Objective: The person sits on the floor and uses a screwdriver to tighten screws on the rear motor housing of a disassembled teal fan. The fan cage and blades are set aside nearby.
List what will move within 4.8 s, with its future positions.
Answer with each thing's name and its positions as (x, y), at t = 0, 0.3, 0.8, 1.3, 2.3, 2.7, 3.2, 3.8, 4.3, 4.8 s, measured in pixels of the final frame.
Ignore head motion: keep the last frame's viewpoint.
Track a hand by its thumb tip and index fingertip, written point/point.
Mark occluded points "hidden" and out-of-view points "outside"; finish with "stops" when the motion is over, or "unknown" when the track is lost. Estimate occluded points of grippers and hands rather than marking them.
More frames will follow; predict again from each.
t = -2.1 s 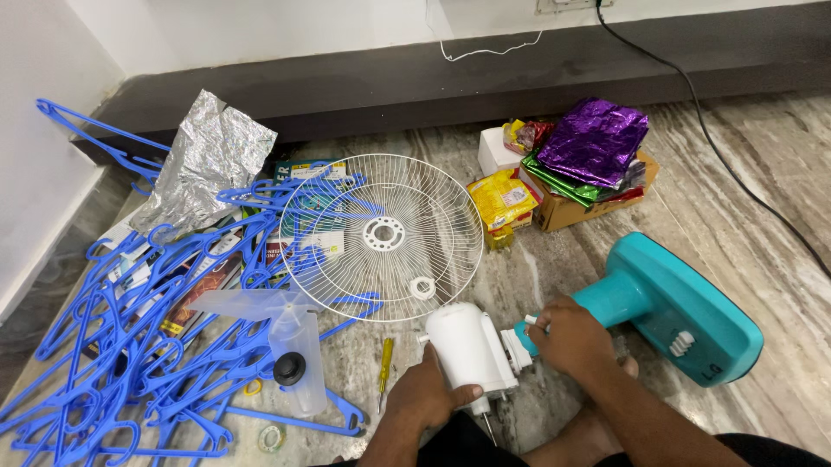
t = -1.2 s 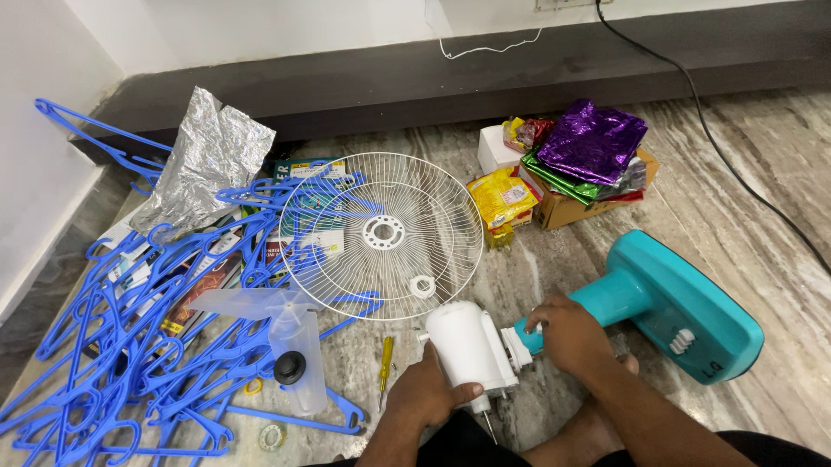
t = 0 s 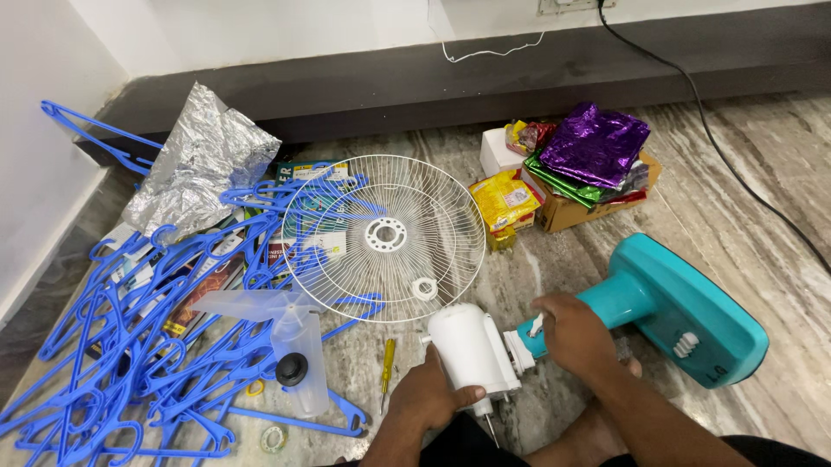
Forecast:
small white wing knob: (536, 324) (541, 323) (541, 322) (551, 298) (536, 315) (538, 321) (535, 321) (535, 324) stops
right hand: (547, 315)/(534, 304) (540, 335)/(539, 316) (539, 330)/(532, 312) (549, 305)/(550, 285) (542, 321)/(543, 312) (547, 332)/(549, 321) (536, 328)/(554, 319) (534, 336)/(531, 297) (533, 342)/(540, 306) (538, 336)/(545, 324)

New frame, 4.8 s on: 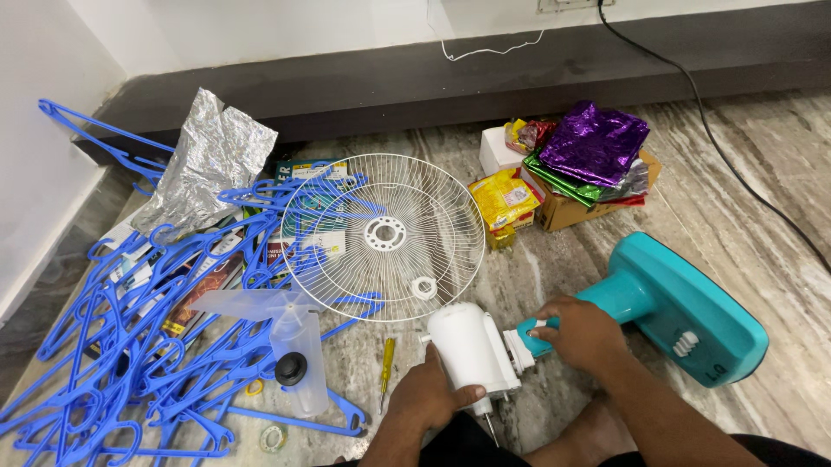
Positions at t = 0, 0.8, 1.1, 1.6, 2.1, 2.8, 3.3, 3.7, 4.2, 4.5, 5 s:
right hand: (537, 334)/(544, 322) (535, 334)/(537, 320) (543, 322)/(543, 307) (542, 329)/(538, 310) (540, 327)/(537, 306) (552, 317)/(546, 298) (543, 332)/(529, 312) (535, 326)/(531, 310) (555, 339)/(520, 318) (538, 333)/(542, 322) (556, 326)/(527, 297)

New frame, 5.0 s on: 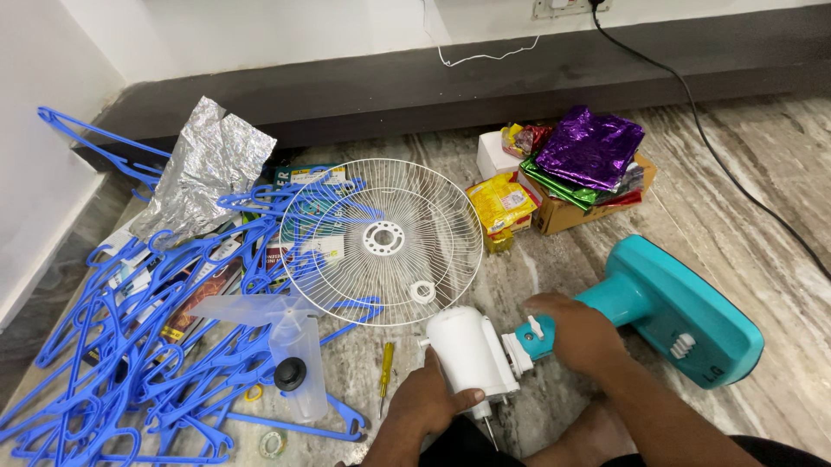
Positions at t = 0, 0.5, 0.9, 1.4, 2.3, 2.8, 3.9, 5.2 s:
right hand: (555, 332)/(527, 303) (547, 342)/(534, 323) (535, 336)/(537, 323) (537, 331)/(534, 314) (537, 330)/(539, 312) (533, 337)/(530, 321) (543, 339)/(539, 306) (533, 341)/(558, 347)

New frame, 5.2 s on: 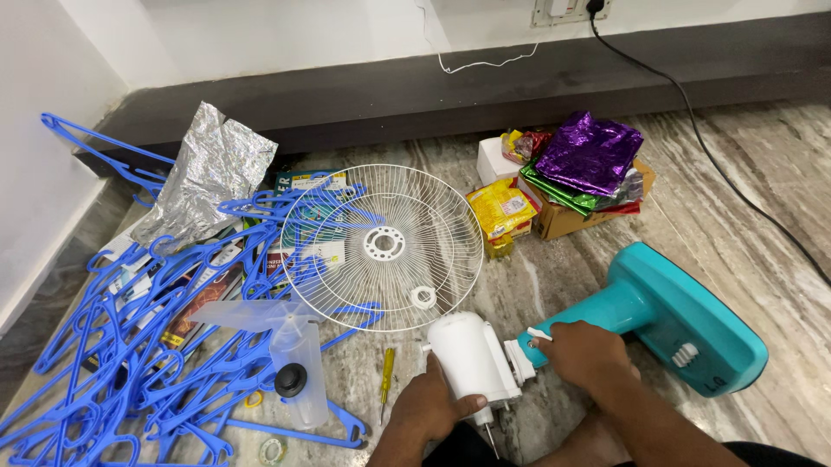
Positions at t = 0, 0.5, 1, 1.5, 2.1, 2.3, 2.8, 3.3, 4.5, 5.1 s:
right hand: (535, 343)/(559, 349) (541, 328)/(558, 344) (548, 352)/(537, 328) (546, 347)/(538, 327) (543, 346)/(539, 325) (539, 342)/(534, 323) (536, 342)/(535, 319) (535, 340)/(543, 323) (533, 341)/(544, 326) (529, 337)/(542, 318)

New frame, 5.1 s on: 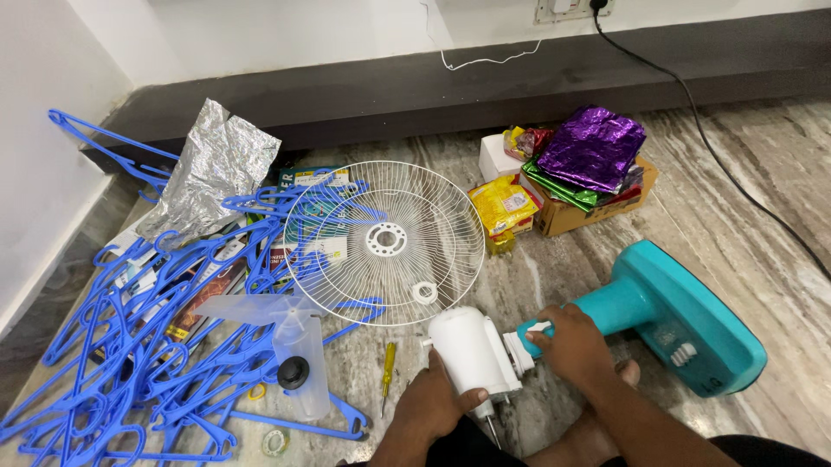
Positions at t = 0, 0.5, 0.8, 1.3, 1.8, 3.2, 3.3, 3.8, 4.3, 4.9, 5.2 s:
teal fan body with white motor housing: (609, 309) (602, 309) (608, 311) (605, 305) (578, 294) (558, 286) (559, 285) (609, 308) (621, 322) stops
small white wing knob: (539, 327) (518, 327) stops
left hand: (490, 397)/(429, 347) (487, 419)/(505, 403) (497, 434)/(485, 430) (511, 436)/(502, 431) (510, 401)/(514, 393) (464, 445)/(440, 334) (462, 442)/(444, 336) (461, 393)/(428, 330) (398, 375)/(396, 369) (412, 393)/(413, 397) (412, 395)/(414, 397)
right hand: (529, 336)/(542, 318) (572, 307)/(573, 313) (580, 311)/(582, 319) (572, 311)/(571, 321) (566, 306)/(563, 319) (526, 360)/(510, 320) (526, 357)/(508, 318) (541, 353)/(530, 318) (546, 355)/(541, 318) (539, 337)/(524, 311) (539, 337)/(525, 315)

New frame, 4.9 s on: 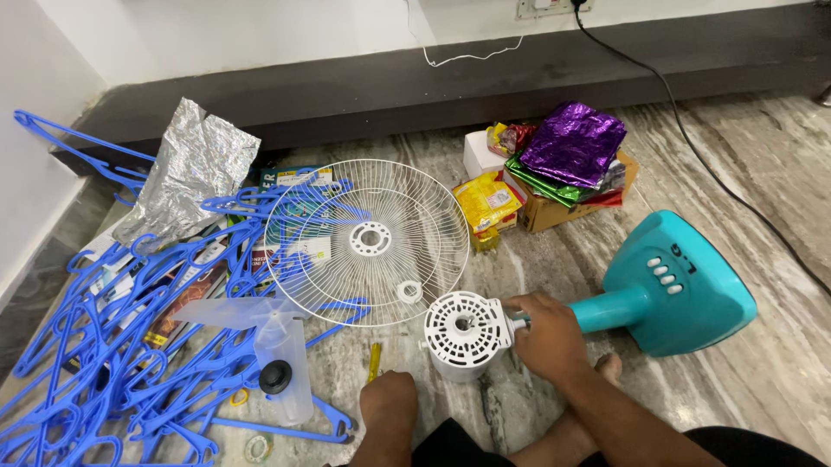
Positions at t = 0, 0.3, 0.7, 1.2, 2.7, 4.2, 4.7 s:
tiny metal screw: hidden hidden hidden hidden (473, 350) (482, 335) (480, 346)
left hand: (400, 391)/(402, 395) (401, 392)/(402, 394) (401, 392)/(401, 394) (410, 379)/(404, 383) (469, 350)/(473, 356) (471, 339)/(471, 330) (474, 340)/(474, 331)
right hand: (524, 331)/(509, 305) (524, 331)/(510, 309) (523, 330)/(510, 308) (522, 329)/(510, 306) (476, 365)/(480, 354) (493, 340)/(496, 330) (488, 362)/(492, 355)

